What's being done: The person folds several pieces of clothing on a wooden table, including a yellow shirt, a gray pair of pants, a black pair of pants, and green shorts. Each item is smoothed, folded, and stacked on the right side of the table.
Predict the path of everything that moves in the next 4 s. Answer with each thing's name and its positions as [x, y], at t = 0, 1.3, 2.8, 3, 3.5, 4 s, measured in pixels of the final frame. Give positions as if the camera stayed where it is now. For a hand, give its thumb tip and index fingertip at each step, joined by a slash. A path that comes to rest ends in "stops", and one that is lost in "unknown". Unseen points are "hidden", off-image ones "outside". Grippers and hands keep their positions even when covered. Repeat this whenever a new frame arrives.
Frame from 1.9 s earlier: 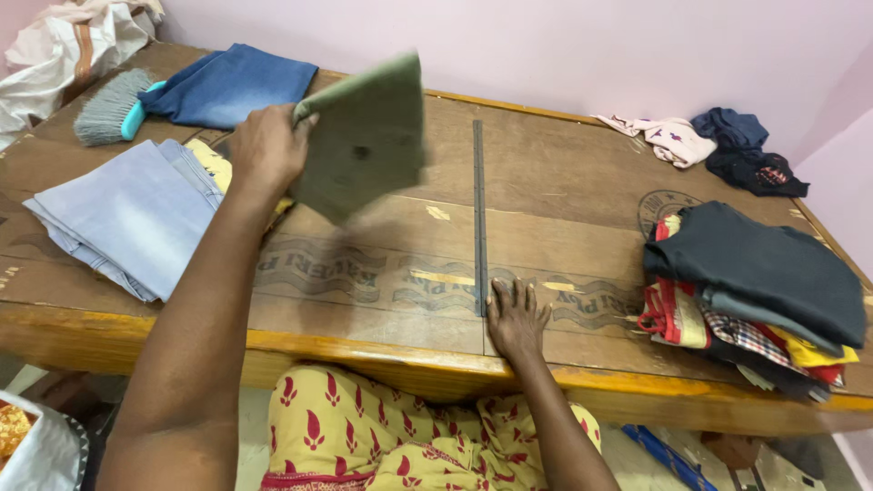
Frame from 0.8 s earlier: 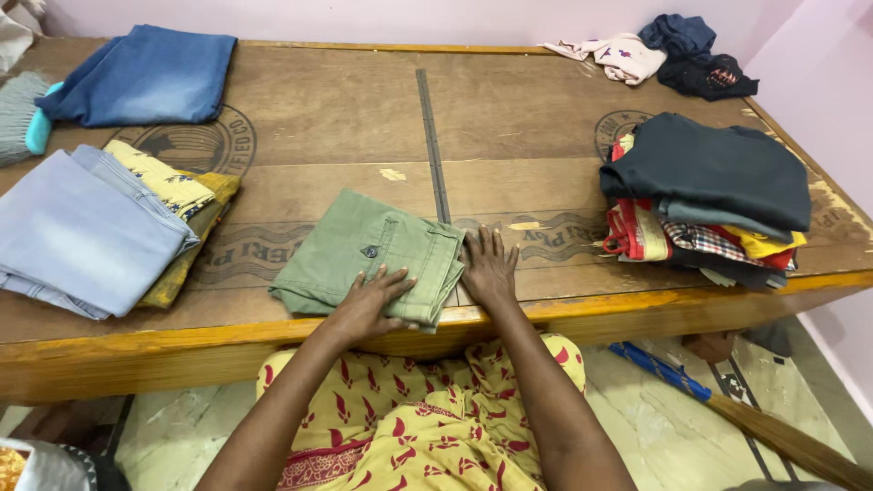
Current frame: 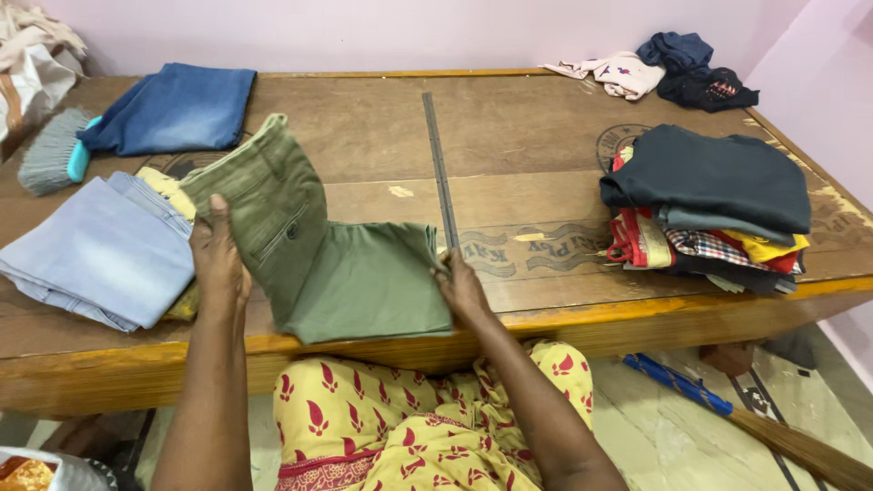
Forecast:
green shorts: [325, 252] [406, 274] stops
left hand: [213, 198]/[224, 185] [400, 258]/[383, 232] [298, 269]/[303, 255] stops
right hand: [434, 269]/[444, 258] [468, 242]/[471, 222] [392, 313]/[413, 282] [445, 300]/[468, 274] [492, 279]/[519, 259] [360, 279]/[366, 250]

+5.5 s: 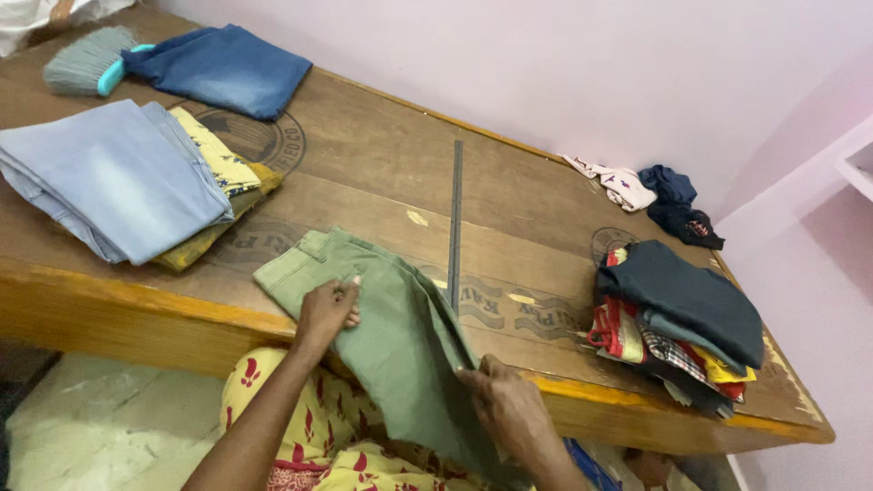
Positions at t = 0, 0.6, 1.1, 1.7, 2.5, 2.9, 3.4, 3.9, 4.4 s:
green shorts: [386, 334] [383, 348] [396, 356] [439, 330] [436, 314] [427, 320] [429, 306] [439, 267] [439, 262]
left hand: [357, 282]/[352, 293] [424, 291]/[392, 299] [411, 280]/[399, 278] [346, 229]/[308, 215] [316, 290]/[310, 272] [305, 307]/[280, 288] [350, 263]/[346, 249] [383, 248]/[370, 219] [410, 319]/[408, 284]
right hand: [478, 396]/[461, 373] [439, 474]/[431, 451] [443, 312]/[453, 312] [546, 312]/[558, 311] [561, 375]/[576, 341] [540, 378]/[561, 361] [517, 328]/[535, 312] [504, 285]/[522, 267] [465, 325]/[478, 300]

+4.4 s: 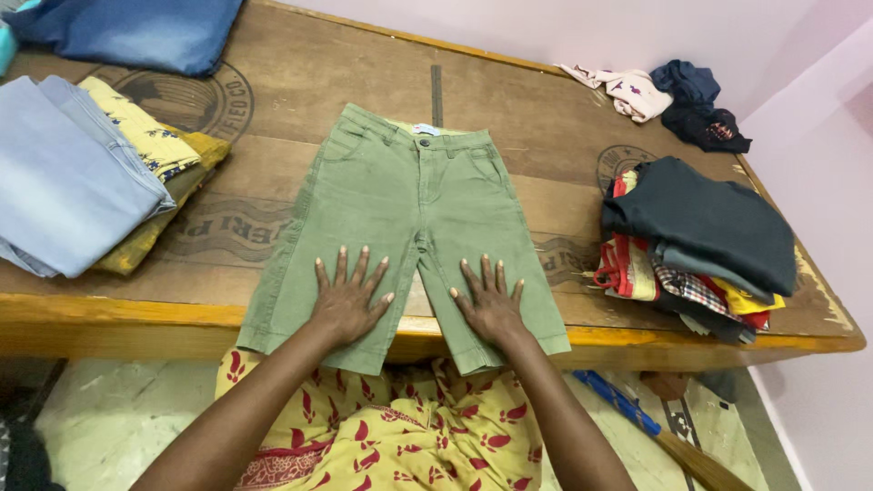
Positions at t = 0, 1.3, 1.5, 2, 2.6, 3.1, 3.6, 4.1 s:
left hand: [390, 297]/[384, 258] [420, 295]/[413, 254] [423, 300]/[414, 254] [424, 316]/[403, 276] [403, 257]/[395, 228] [402, 255]/[391, 226] [399, 255]/[384, 225] [373, 284]/[349, 247]
right hand: [453, 293]/[465, 261] [426, 262]/[425, 238] [423, 266]/[426, 239] [434, 301]/[455, 268] [445, 238]/[453, 216] [478, 219]/[502, 204] [507, 249]/[538, 236] [525, 285]/[562, 274]

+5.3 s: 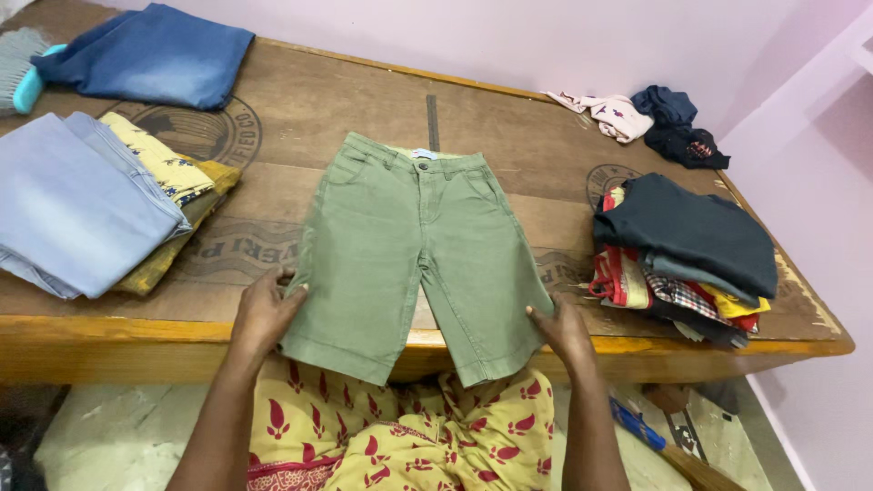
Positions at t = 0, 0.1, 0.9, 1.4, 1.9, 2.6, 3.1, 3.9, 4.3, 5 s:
green shorts: [416, 252] [419, 254] [418, 249] [417, 247] [422, 250] [389, 328] [382, 358] [376, 184] [383, 274] [385, 278]
left hand: [307, 289]/[294, 272] [330, 280]/[324, 258] [414, 286]/[414, 256] [407, 283]/[404, 254] [400, 273]/[417, 271] [327, 407]/[355, 396] outside [163, 181]/[168, 161] [233, 284]/[254, 274] [354, 275]/[334, 245]
right hand: [528, 307]/[538, 296] [511, 293]/[525, 276] [419, 303]/[428, 266] [417, 312]/[418, 276] [418, 315]/[415, 289] [496, 344]/[480, 322] [460, 288]/[428, 238] [553, 220]/[549, 204] [518, 323]/[507, 305] [476, 274]/[498, 252]

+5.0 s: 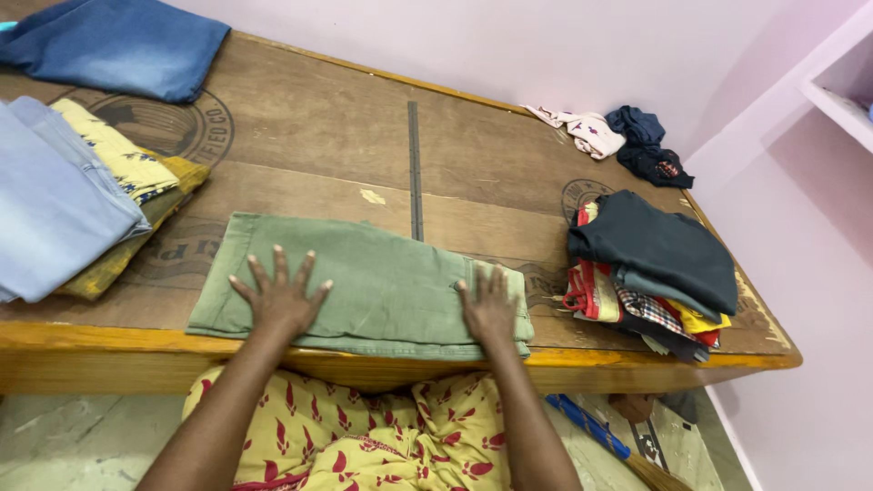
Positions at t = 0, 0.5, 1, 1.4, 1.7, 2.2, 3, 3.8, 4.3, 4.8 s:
green shorts: [366, 286] [366, 286] [366, 286] [366, 286] [366, 286] [366, 286] [356, 279] [372, 283] [373, 258] [373, 258]
left hand: [331, 283]/[311, 250] [369, 263]/[354, 228] [369, 243]/[352, 217] [314, 235]/[295, 211] [277, 244]/[261, 215] [257, 266]/[235, 236] [363, 336]/[357, 313] [308, 179]/[309, 168] [399, 268]/[393, 238] [365, 234]/[348, 211]
right hand: [457, 284]/[480, 262] [434, 271]/[451, 249] [413, 270]/[433, 247] [435, 262]/[453, 244] [466, 267]/[486, 250] [512, 295]/[528, 281] [441, 328]/[445, 317] [510, 223]/[515, 222] [412, 263]/[426, 237] [433, 239]/[441, 222]

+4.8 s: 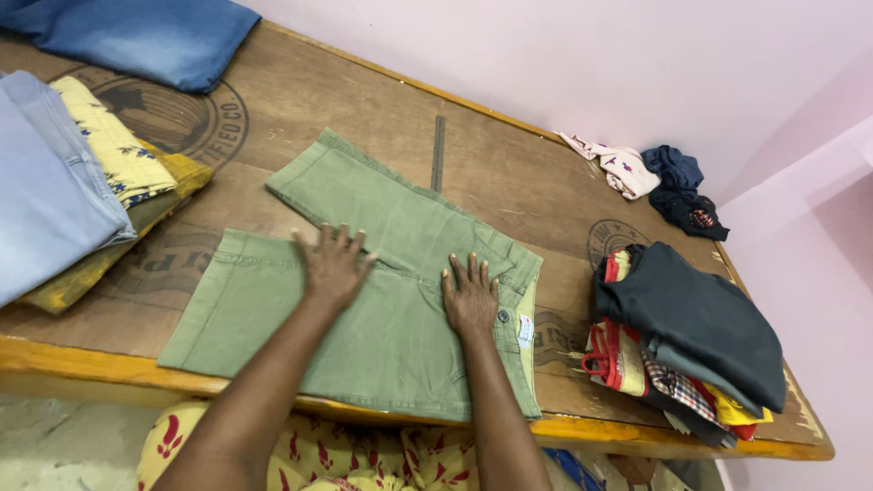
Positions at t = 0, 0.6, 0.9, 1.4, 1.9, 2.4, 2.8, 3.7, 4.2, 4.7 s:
left hand: [371, 258]/[357, 229] [298, 218]/[305, 207] [290, 216]/[296, 210] [273, 222]/[283, 217] [364, 254]/[353, 223] [396, 294]/[390, 257] [397, 292]/[394, 255] [398, 293]/[389, 262] [396, 291]/[378, 256] [323, 241]/[332, 224]
right hand: [444, 273]/[455, 254] [446, 271]/[457, 255] [451, 269]/[460, 255] [444, 272]/[457, 253] [441, 269]/[457, 248] [516, 295]/[515, 293] [494, 292]/[510, 299] [512, 297]/[525, 301] [428, 272]/[433, 252] [385, 273]/[403, 242]

